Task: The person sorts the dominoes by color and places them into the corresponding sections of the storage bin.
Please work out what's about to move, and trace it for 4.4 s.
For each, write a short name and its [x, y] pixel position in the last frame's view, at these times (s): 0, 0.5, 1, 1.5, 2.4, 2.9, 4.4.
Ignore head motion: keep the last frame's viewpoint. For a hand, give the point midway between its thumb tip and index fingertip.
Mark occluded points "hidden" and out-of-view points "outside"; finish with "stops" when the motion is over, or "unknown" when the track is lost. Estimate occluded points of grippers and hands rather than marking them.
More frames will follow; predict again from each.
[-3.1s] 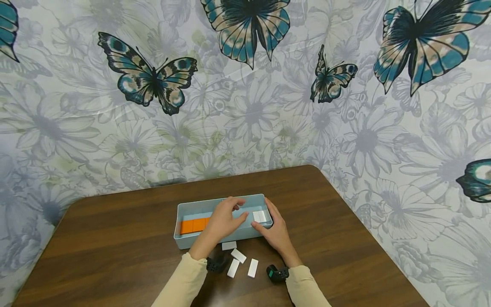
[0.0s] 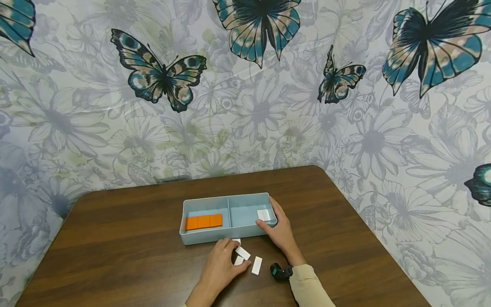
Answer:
white domino: [243, 253] [243, 253] [244, 253] [243, 252] [248, 245] [246, 236] [244, 219]
left hand: [243, 257] [243, 257] [244, 257] [242, 255] [248, 249] [245, 239] [243, 223]

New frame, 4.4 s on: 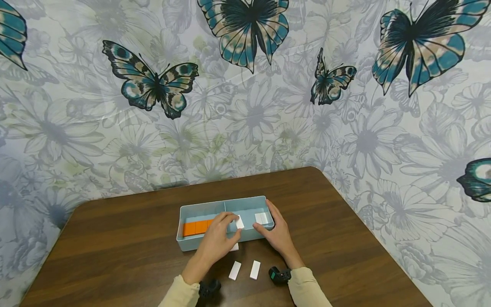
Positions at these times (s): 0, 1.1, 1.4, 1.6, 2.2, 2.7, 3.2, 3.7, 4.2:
white domino: [239, 223] [243, 218] [244, 217] [245, 215] [245, 214] [248, 214] [251, 214] stops
left hand: [239, 227] [243, 222] [244, 221] [244, 219] [244, 218] [247, 217] [250, 218] stops

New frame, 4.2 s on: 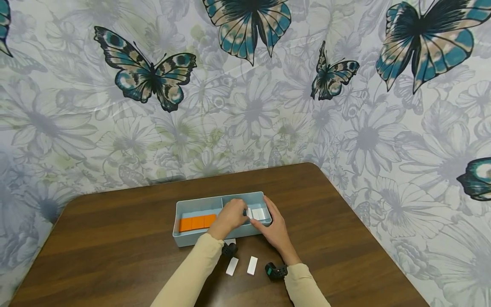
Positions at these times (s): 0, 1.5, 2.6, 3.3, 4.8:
left hand: [248, 216] [250, 220] [251, 211] [255, 207] [247, 221]

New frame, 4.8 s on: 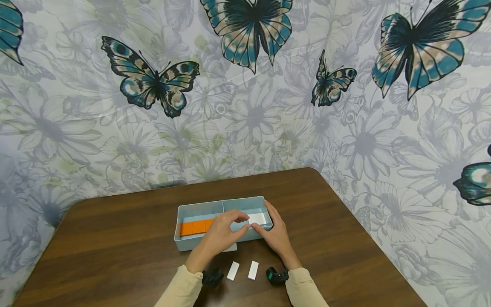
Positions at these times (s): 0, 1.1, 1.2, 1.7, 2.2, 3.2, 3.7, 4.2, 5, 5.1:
white domino: [253, 270] [253, 270] [253, 270] [253, 270] [254, 271] [255, 270] [256, 267] [255, 260] [250, 243] [249, 240]
left hand: [249, 225] [255, 260] [255, 262] [257, 270] [257, 273] [257, 274] [258, 269] [257, 262] [252, 245] [251, 243]

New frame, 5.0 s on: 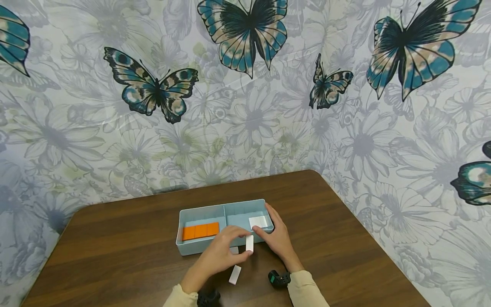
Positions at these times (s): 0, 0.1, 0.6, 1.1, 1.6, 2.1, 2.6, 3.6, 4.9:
white domino: [249, 244] [249, 241] [245, 235] [244, 227] [244, 222] [245, 220] [245, 219] [248, 221] [247, 223]
left hand: [252, 246] [250, 244] [246, 237] [245, 230] [244, 225] [246, 223] [246, 222] [247, 227] [250, 224]

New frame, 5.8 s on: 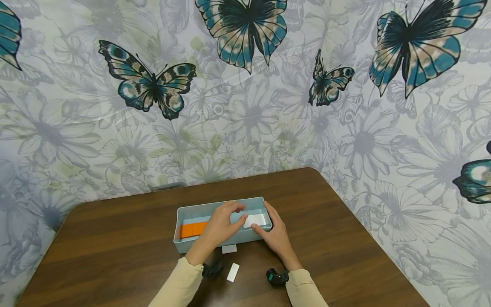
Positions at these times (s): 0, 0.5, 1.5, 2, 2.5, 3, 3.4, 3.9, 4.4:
white domino: [233, 272] [233, 272] [233, 272] [233, 272] [233, 271] [233, 269] [233, 265] [232, 251] [230, 236]
left hand: [246, 215] [243, 235] [234, 271] [233, 273] [233, 272] [233, 270] [233, 266] [231, 252] [230, 238]

